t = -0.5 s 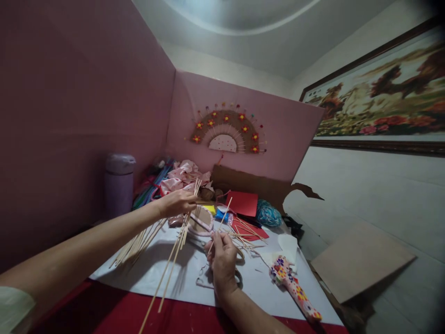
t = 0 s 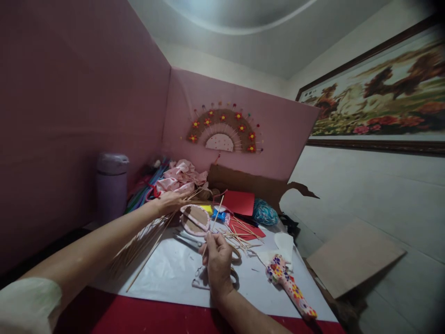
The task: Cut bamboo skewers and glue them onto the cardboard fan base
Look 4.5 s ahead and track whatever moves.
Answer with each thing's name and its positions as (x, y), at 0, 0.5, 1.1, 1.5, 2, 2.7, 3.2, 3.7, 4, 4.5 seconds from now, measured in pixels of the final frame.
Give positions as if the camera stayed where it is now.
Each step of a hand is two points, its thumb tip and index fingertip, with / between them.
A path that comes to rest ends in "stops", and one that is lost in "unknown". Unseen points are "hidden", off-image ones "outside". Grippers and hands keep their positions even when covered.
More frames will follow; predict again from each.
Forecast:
bundle of long bamboo skewers: (159, 223) (149, 236) (133, 238) stops
short bamboo stick: (215, 221) (211, 222) (211, 216) (204, 221) (198, 231) (197, 234) (198, 233) stops
long bamboo skewer: hidden hidden (190, 210) (195, 205) (201, 205) (208, 206) (200, 202) (207, 205) stops
left hand: (183, 204)/(193, 204) (179, 223)/(170, 220) (198, 207)/(190, 212) (200, 213)/(194, 214) (199, 229)/(198, 230) (202, 235)/(199, 232) (201, 235)/(198, 235) (203, 237)/(200, 240) (204, 238)/(201, 239) (209, 219)/(209, 222)
right hand: (209, 230)/(207, 243) (206, 233)/(205, 245) (204, 236)/(201, 248) (197, 244)/(194, 252) (200, 252)/(193, 257) stops

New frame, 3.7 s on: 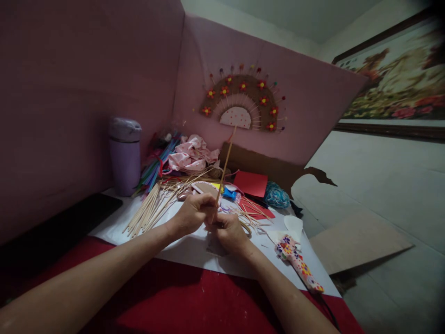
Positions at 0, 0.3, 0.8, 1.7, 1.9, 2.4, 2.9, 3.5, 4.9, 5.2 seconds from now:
gold-handled scissors: (245, 229) (245, 229) (245, 229) (245, 229) (245, 229) (245, 229) (245, 229) (232, 228) (240, 216) (239, 218)
long bamboo skewer: (222, 180) (224, 181) (224, 180) (224, 179) (225, 179) (223, 181) (228, 182) (227, 182) (210, 194) (210, 196)
left hand: (218, 211)/(215, 213) (219, 212)/(216, 212) (227, 194)/(225, 197) (228, 191)/(225, 199) (231, 192)/(223, 202) (228, 191)/(225, 202) (230, 192)/(223, 205) (230, 192)/(222, 204) (213, 198)/(204, 204) (211, 203)/(205, 205)
right hand: (210, 226)/(207, 231) (211, 226)/(207, 231) (210, 226)/(206, 230) (209, 226)/(209, 231) (209, 226)/(208, 231) (210, 226)/(210, 232) (221, 223)/(219, 225) (235, 234)/(232, 222) (225, 230)/(225, 219) (225, 231)/(225, 218)

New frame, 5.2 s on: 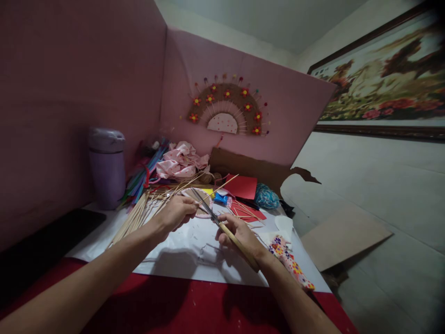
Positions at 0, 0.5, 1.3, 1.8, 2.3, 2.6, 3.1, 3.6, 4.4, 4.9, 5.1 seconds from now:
gold-handled scissors: (222, 225) (222, 225) (219, 227) (222, 226) (217, 230) (216, 231) (218, 229) (216, 232) stops
left hand: (200, 210)/(193, 213) (199, 207)/(194, 214) (199, 210)/(195, 216) (199, 204)/(197, 209) (196, 201)/(194, 212) (200, 204)/(190, 210) (194, 202)/(196, 210) (201, 204)/(190, 212) (199, 204)/(190, 211) (194, 201)/(188, 212) (196, 209)/(186, 210)
right hand: (215, 239)/(215, 225) (215, 237)/(216, 225) (211, 241)/(215, 228) (211, 234)/(217, 224) (205, 239)/(212, 227) (204, 242)/(212, 228) (206, 238)/(214, 226) (203, 243)/(213, 228) (204, 244)/(212, 228) (203, 244)/(212, 229) (202, 247)/(211, 231)

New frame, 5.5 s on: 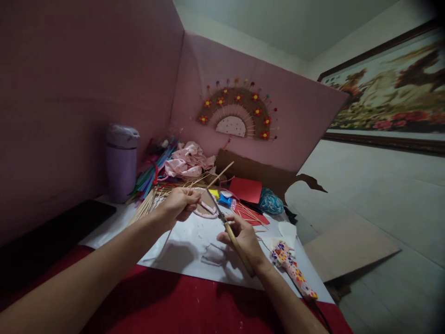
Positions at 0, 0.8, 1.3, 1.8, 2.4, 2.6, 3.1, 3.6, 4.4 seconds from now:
gold-handled scissors: (228, 228) (214, 239) (225, 240) stops
long bamboo skewer: (197, 199) (206, 203) (222, 215) (222, 223) (220, 223) (220, 224) (217, 228) (224, 226) (195, 214)
left hand: (203, 201)/(196, 202) (212, 201)/(205, 209) (224, 213)/(214, 225) (219, 223)/(213, 226) (217, 223)/(209, 228) (217, 222)/(209, 228) (212, 224)/(205, 230) (225, 229)/(211, 234) (206, 193)/(206, 196)
right hand: (216, 234)/(222, 224) (221, 242)/(216, 226) (236, 226)/(232, 217) (233, 226)/(227, 216) (228, 225)/(224, 223) (227, 227)/(222, 224) (222, 229)/(222, 234) (228, 231)/(227, 234) (215, 230)/(210, 229)

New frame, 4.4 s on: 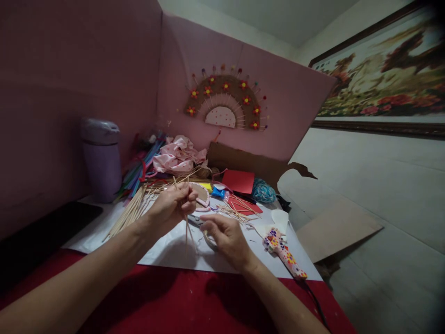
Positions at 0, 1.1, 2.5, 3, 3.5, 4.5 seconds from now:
short bamboo stick: (186, 225) (207, 203) (221, 204) (203, 208) (200, 211) (199, 209)
long bamboo skewer: hidden hidden (196, 183) (204, 179) (208, 179) (208, 180)
left hand: (194, 187)/(193, 190) (151, 190)/(149, 190) (204, 196)/(197, 198) (204, 199)/(201, 203) (209, 201)/(201, 204) (210, 199)/(206, 206)
right hand: (204, 223)/(200, 223) (203, 224)/(202, 239) (205, 222)/(200, 222) (196, 229)/(193, 237) (196, 230)/(195, 239) (196, 229)/(191, 235)

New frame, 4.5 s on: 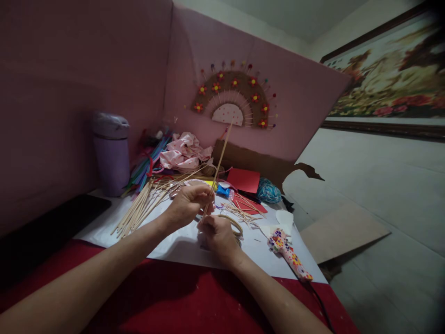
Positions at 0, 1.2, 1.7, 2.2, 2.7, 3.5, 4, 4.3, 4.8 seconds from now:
gold-handled scissors: (232, 225) (232, 225) (222, 230) (239, 204) (234, 213) (230, 216) (227, 219) stops
short bamboo stick: (207, 206) (203, 220) (205, 222) (174, 227) hidden hidden hidden hidden hidden
long bamboo skewer: (216, 177) (212, 178) (217, 181) (194, 182) (203, 191) (206, 196) (205, 197) (204, 195) (203, 191)
left hand: (218, 197)/(215, 203) (217, 188)/(214, 198) (221, 190)/(215, 201) (200, 182)/(197, 188) (207, 192)/(202, 201) (208, 199)/(203, 207) (206, 202)/(204, 208) (207, 201)/(202, 209) (203, 193)/(199, 204)
right hand: (202, 225)/(198, 232) (220, 220)/(218, 224) (228, 235)/(228, 224) (236, 215)/(232, 205) (226, 224)/(224, 212) (221, 229)/(222, 216) (214, 231)/(222, 220) (213, 230)/(223, 220) (211, 229)/(219, 218)

